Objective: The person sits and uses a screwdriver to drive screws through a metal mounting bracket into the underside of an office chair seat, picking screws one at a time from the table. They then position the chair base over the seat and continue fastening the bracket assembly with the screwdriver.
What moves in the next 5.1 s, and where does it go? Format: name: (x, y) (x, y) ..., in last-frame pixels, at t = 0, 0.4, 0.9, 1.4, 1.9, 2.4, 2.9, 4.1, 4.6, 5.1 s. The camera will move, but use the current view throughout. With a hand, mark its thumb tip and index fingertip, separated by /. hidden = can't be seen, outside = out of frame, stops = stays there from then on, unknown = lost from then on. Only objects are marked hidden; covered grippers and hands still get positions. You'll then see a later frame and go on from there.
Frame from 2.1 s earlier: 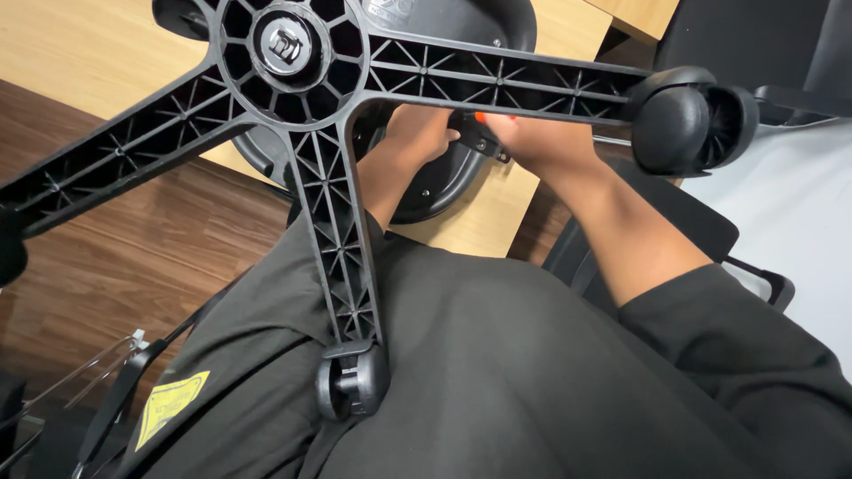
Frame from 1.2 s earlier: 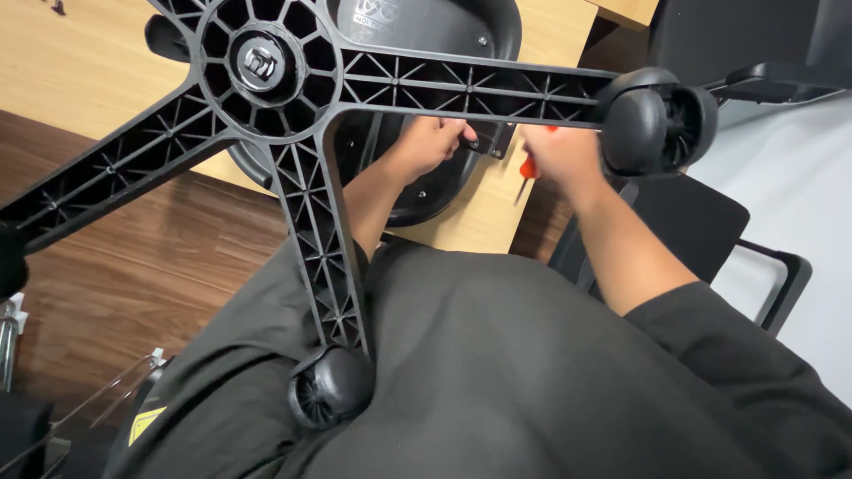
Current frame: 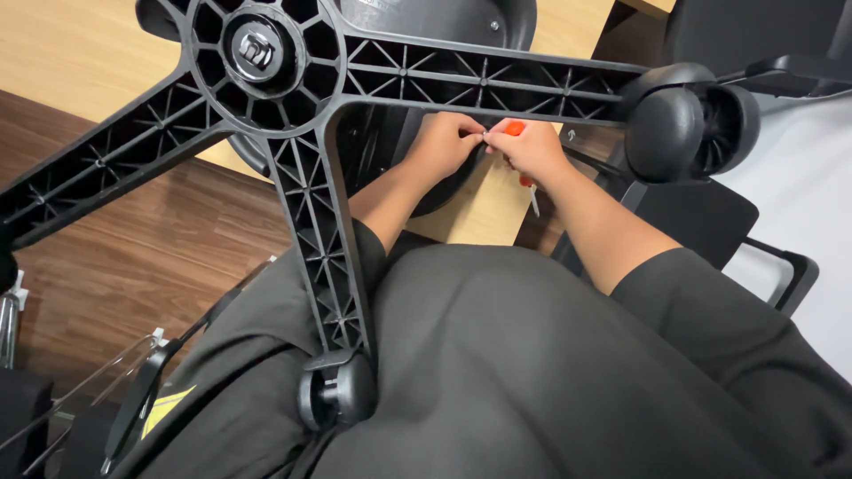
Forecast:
orange and blue screwdriver: (523, 166) (525, 170) (526, 169) (522, 153) (525, 169) (526, 169) (524, 156) (522, 173) (530, 169) (538, 130)
left hand: (480, 138)/(480, 131) (473, 144)/(479, 126) (470, 142)/(471, 125) (475, 147)/(475, 125) (479, 146)/(472, 125) (479, 146)/(460, 141) (481, 146)/(475, 126) (482, 133)/(477, 127) (484, 136)/(483, 122) (483, 133)/(486, 123)
right hand: (489, 136)/(491, 142) (490, 134)/(494, 141) (493, 134)/(493, 136) (489, 138)/(492, 139) (493, 134)/(493, 132) (501, 129)/(501, 132) (490, 138)/(494, 140) (491, 131)/(491, 134) (502, 130)/(504, 139) (564, 115)/(554, 116)

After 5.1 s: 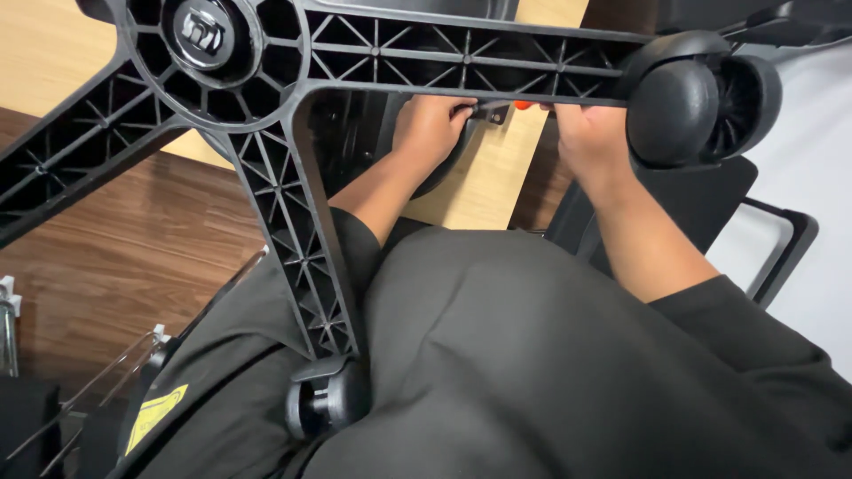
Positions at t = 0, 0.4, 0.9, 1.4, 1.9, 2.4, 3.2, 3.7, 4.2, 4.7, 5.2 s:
orange and blue screwdriver: (527, 104) (526, 104) (529, 104) (519, 103) (516, 104) (515, 100) (506, 97) (515, 98) (515, 99) (507, 107) (514, 97)
right hand: (553, 86)/(543, 88) (546, 91)/(539, 95) (546, 99)/(544, 114) (529, 93)/(540, 99) (520, 110)/(547, 136) (530, 95)/(538, 112) (516, 95)/(536, 110) (535, 102)/(547, 99) (532, 92)/(541, 102) (513, 130)/(541, 120) (508, 96)/(546, 117)

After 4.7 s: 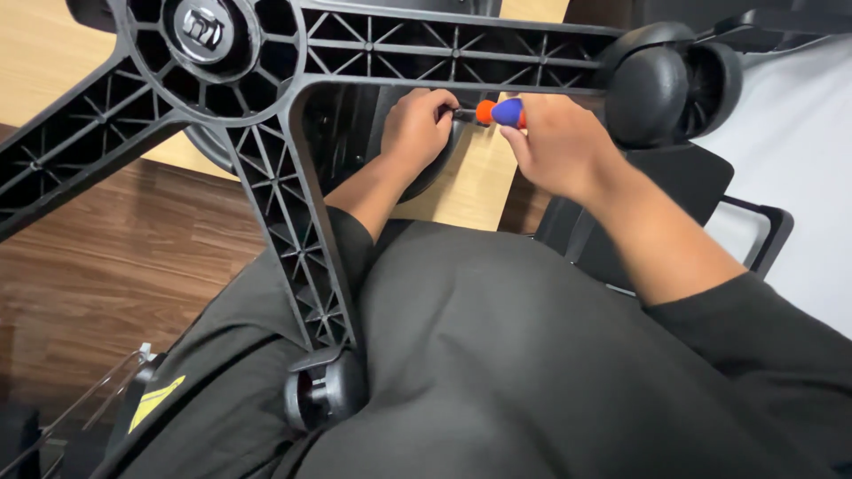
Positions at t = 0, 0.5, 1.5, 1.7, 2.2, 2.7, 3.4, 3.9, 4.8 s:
orange and blue screwdriver: (497, 113) (502, 104) (499, 108) (494, 107) (500, 109) (494, 117) (510, 132) (511, 122) (538, 129)
left hand: (450, 114)/(452, 105) (451, 113)/(454, 106) (452, 115)/(454, 107) (451, 116)/(454, 109) (451, 117)/(454, 110) (450, 122)/(452, 115) (461, 120)/(465, 114) (445, 115)/(449, 112) (441, 82)/(422, 69)
right hand: (503, 135)/(529, 125) (497, 103)/(534, 123) (498, 126)/(516, 97) (492, 105)/(531, 111) (500, 100)/(537, 102) (487, 117)/(523, 109) (513, 152)/(519, 129) (504, 143)/(527, 118) (532, 139)/(553, 129)

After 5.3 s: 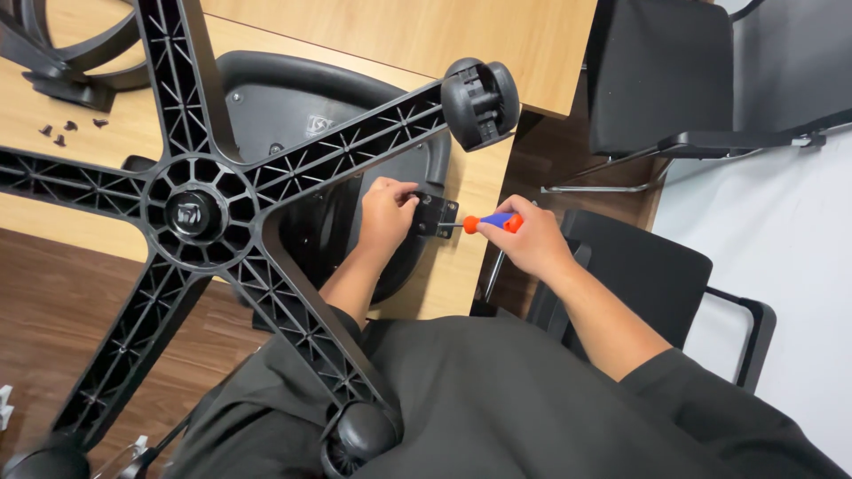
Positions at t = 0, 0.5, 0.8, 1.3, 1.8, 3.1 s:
orange and blue screwdriver: (485, 224) (481, 222) (484, 206) (470, 206) (460, 207) (436, 203)
left hand: (415, 199)/(415, 186) (433, 210)/(431, 195) (436, 210)/(438, 191) (437, 213)/(428, 173) (438, 213)/(432, 175) (433, 215)/(437, 182)
right hand: (481, 230)/(499, 223) (477, 228)/(496, 220) (481, 214)/(501, 206) (466, 212)/(485, 198) (471, 224)/(460, 201) (441, 210)/(448, 185)

